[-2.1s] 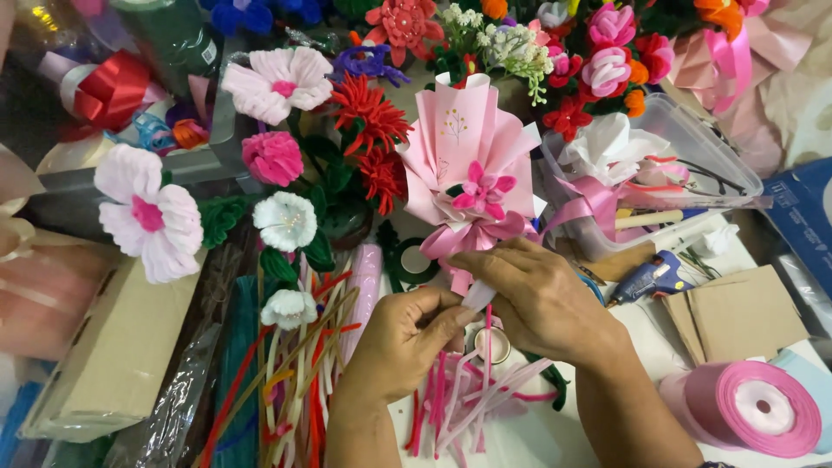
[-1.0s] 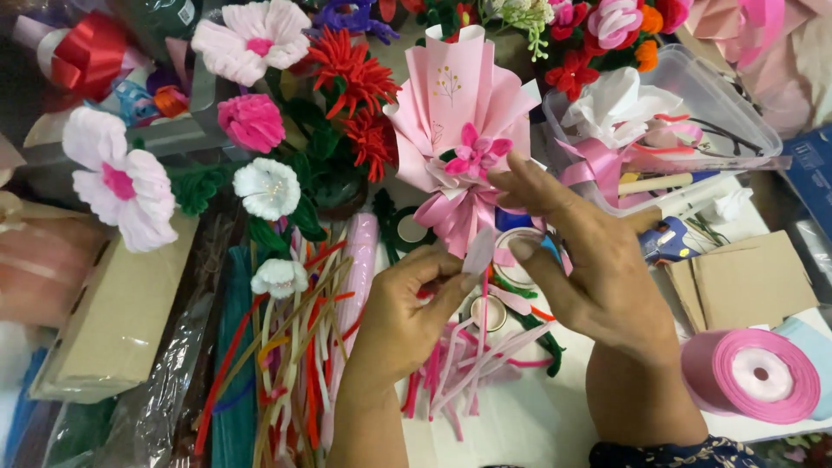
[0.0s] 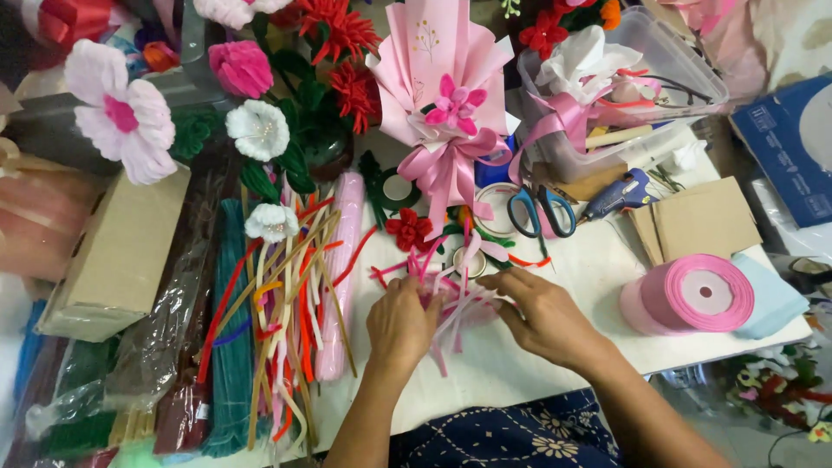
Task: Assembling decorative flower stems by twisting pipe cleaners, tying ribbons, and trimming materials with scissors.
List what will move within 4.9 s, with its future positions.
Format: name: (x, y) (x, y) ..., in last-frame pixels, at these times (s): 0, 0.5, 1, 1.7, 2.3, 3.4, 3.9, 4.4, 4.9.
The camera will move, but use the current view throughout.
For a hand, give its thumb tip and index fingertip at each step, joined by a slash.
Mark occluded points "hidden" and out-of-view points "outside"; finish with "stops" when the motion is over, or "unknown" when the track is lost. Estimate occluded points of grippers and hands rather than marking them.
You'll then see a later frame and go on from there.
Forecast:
light pink pipe cleaner: hidden (440, 293) (425, 288) (423, 300) (417, 298) (420, 315) (421, 297) (431, 296) (437, 294)
bunch of short pink pipe cleaners: (449, 296) (431, 307) (399, 294) stops
left hand: (438, 300)/(422, 298) (419, 291)/(414, 293) (440, 307)/(451, 303) (425, 297)/(436, 313) (428, 299)/(439, 322) (441, 328)/(455, 326) (434, 310)/(450, 306) (425, 298)/(440, 312) (440, 316)/(448, 323)
right hand: (494, 303)/(482, 285) (470, 301)/(465, 299) (442, 299)/(430, 306) (459, 279)/(440, 261) (446, 306)/(415, 291) (454, 307)/(428, 307) (452, 301)/(426, 293) (457, 304)/(442, 294) (454, 282)/(433, 273)

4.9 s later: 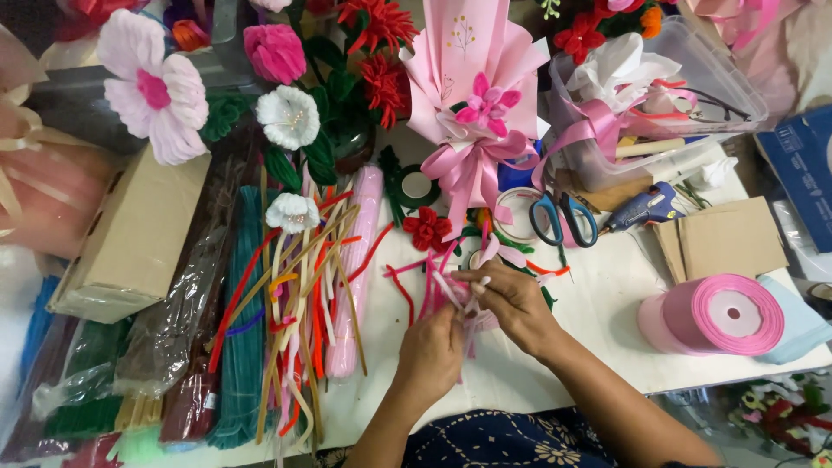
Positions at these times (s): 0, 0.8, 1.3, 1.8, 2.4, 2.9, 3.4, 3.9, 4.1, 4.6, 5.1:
light pink pipe cleaner: (455, 295) (472, 290) (470, 306) (468, 297) (461, 317) (462, 351) (470, 333) (468, 325) (472, 319) (463, 332) (459, 324)
left hand: (456, 318)/(462, 325) (466, 317)/(466, 308) (457, 311)/(484, 319) (461, 313)/(478, 318) (439, 308)/(454, 315) (463, 346)/(466, 351) (477, 356)/(475, 351) (477, 337)/(463, 324) (478, 342)/(477, 305) (461, 339)/(466, 326) (461, 328)/(456, 332)
right hand: (475, 284)/(454, 273) (480, 265)/(474, 281) (471, 277)/(470, 296) (470, 276)/(456, 293) (460, 323)/(437, 303) (482, 330)/(461, 330) (469, 341)/(476, 342) (474, 333)/(484, 334) (471, 337)/(482, 339) (472, 325)/(480, 327) (468, 321)/(473, 331)

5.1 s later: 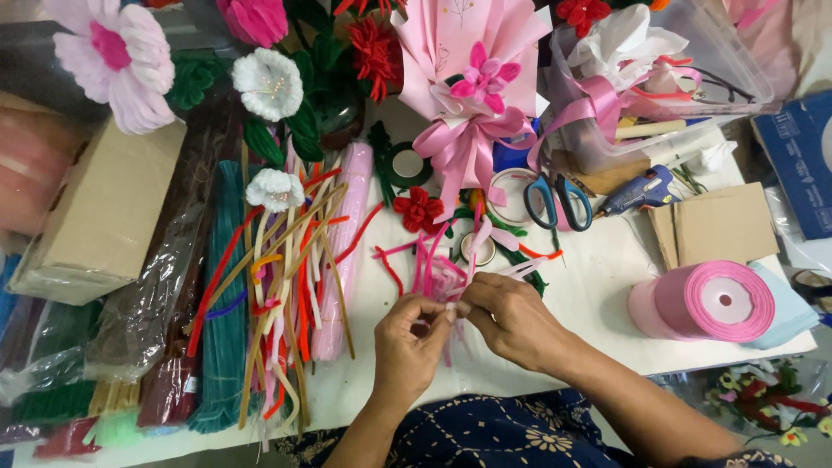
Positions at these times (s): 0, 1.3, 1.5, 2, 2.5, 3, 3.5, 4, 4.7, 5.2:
light pink pipe cleaner: (451, 308) (442, 295) (442, 296) (437, 298) (439, 324) (450, 323) (450, 332) (448, 337) (454, 327) (457, 334)
left hand: (453, 312)/(448, 316) (438, 292)/(440, 284) (436, 293)/(437, 282) (427, 289)/(438, 287) (442, 305)/(460, 319) (457, 326)/(475, 315) (463, 341)/(478, 335) (464, 350)/(473, 337) (451, 332)/(461, 350) (452, 348)/(454, 375)
right hand: (460, 305)/(466, 315) (440, 299)/(430, 312) (440, 303)/(425, 308) (437, 312)/(417, 306) (467, 297)/(463, 297) (463, 307)/(469, 316) (470, 320)/(454, 329) (468, 327)/(437, 328) (455, 328)/(466, 318) (459, 336)/(483, 337)

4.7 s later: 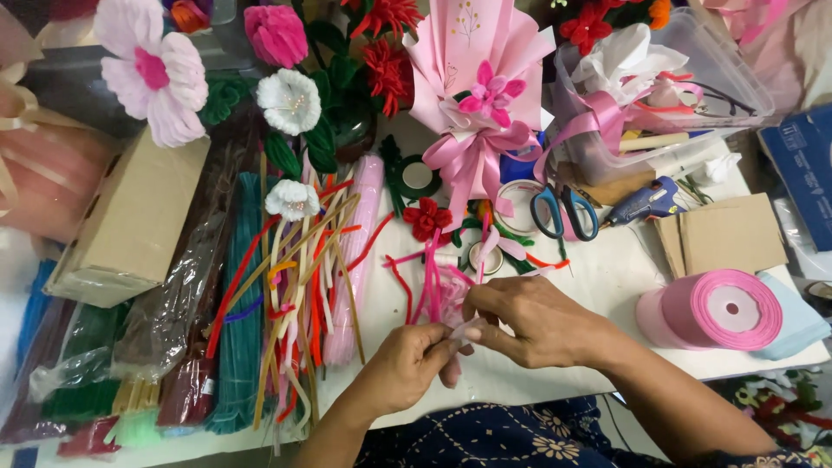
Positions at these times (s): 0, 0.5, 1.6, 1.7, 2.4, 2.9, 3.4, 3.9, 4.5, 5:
light pink pipe cleaner: (463, 333) (465, 339) (473, 340) (473, 337) (463, 352) (472, 347) (471, 344) (468, 337) (478, 355) (437, 304)
left hand: (459, 338)/(469, 356) (461, 354)/(462, 380) (473, 359)/(486, 370) (472, 352)/(470, 381) (472, 361)/(487, 361) (479, 361)/(480, 377) (472, 361)/(471, 382) (466, 347)/(473, 369) (483, 371)/(486, 388) (451, 322)/(462, 317)
right hand: (463, 333)/(474, 324) (468, 341)/(491, 343) (486, 333)/(490, 332) (486, 320)/(489, 325) (474, 351)/(467, 352) (472, 356)/(503, 354) (475, 335)/(507, 342) (474, 330)/(456, 329) (482, 345)/(505, 357) (456, 328)/(441, 341)

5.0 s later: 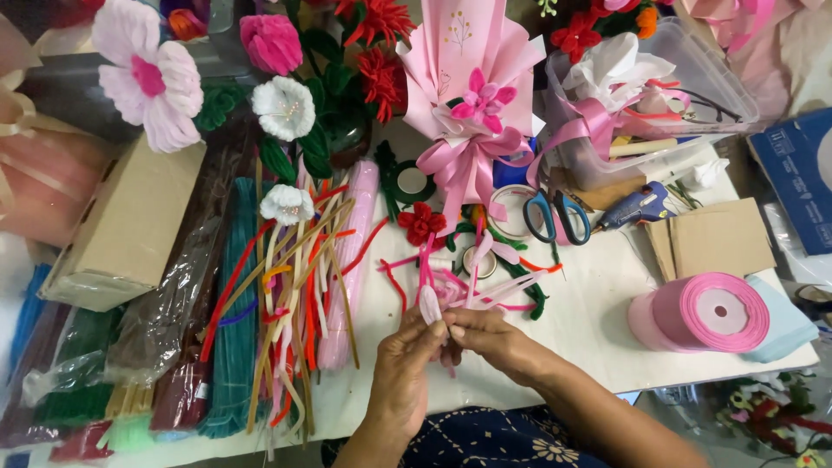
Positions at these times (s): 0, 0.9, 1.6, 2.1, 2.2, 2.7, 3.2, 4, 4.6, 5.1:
light pink pipe cleaner: (430, 307) (422, 311) (427, 315) (430, 312) (429, 312) (439, 315) (431, 315) (445, 305) (462, 362) (472, 347)
left hand: (444, 325)/(455, 320) (441, 320)/(446, 318) (449, 327)/(452, 317) (455, 321)/(456, 308) (453, 319)/(453, 307) (459, 325)/(460, 313) (455, 321)/(456, 306) (468, 320)/(473, 308) (471, 350)/(475, 369) (475, 358)/(486, 374)
right hand: (448, 331)/(434, 344) (453, 322)/(449, 342) (463, 310)/(474, 323) (472, 308)/(476, 311) (472, 316)/(466, 309) (463, 328)/(473, 338) (467, 322)/(462, 325) (466, 319)/(457, 328) (452, 352)/(437, 321) (474, 352)/(453, 318)

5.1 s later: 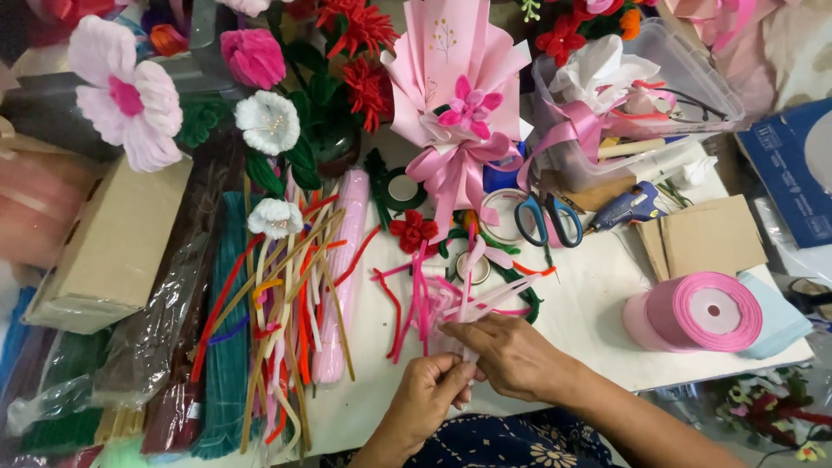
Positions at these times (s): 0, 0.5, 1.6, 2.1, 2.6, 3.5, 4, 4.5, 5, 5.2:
light pink pipe cleaner: (468, 354) (479, 364) (474, 288) (473, 281) (473, 281) hidden hidden hidden hidden hidden
light pink pipe cleaner: hidden hidden hidden hidden hidden (415, 294) (395, 288) (408, 278) (425, 273) (419, 274)
bunch of short pink pipe cleaners: (449, 302) (449, 302) (449, 302) (458, 298) (448, 292) (437, 289) (435, 283) stops
left hand: (471, 365)/(482, 381) (479, 376)/(493, 383) (484, 309)/(486, 305) (434, 299)/(438, 279) (438, 306)/(434, 280) (450, 323)/(432, 307) (438, 320)/(424, 311) (433, 317)/(424, 316) (444, 323)/(437, 320) (432, 311)/(429, 315)
right hand: (469, 359)/(447, 325) (477, 356)/(447, 341) (491, 305)/(484, 286) (505, 285)/(499, 270) (511, 283)/(508, 281) (499, 334)/(487, 328) (491, 330)/(483, 323) (491, 327)/(482, 323) (451, 307)/(448, 312) (466, 306)/(472, 312)

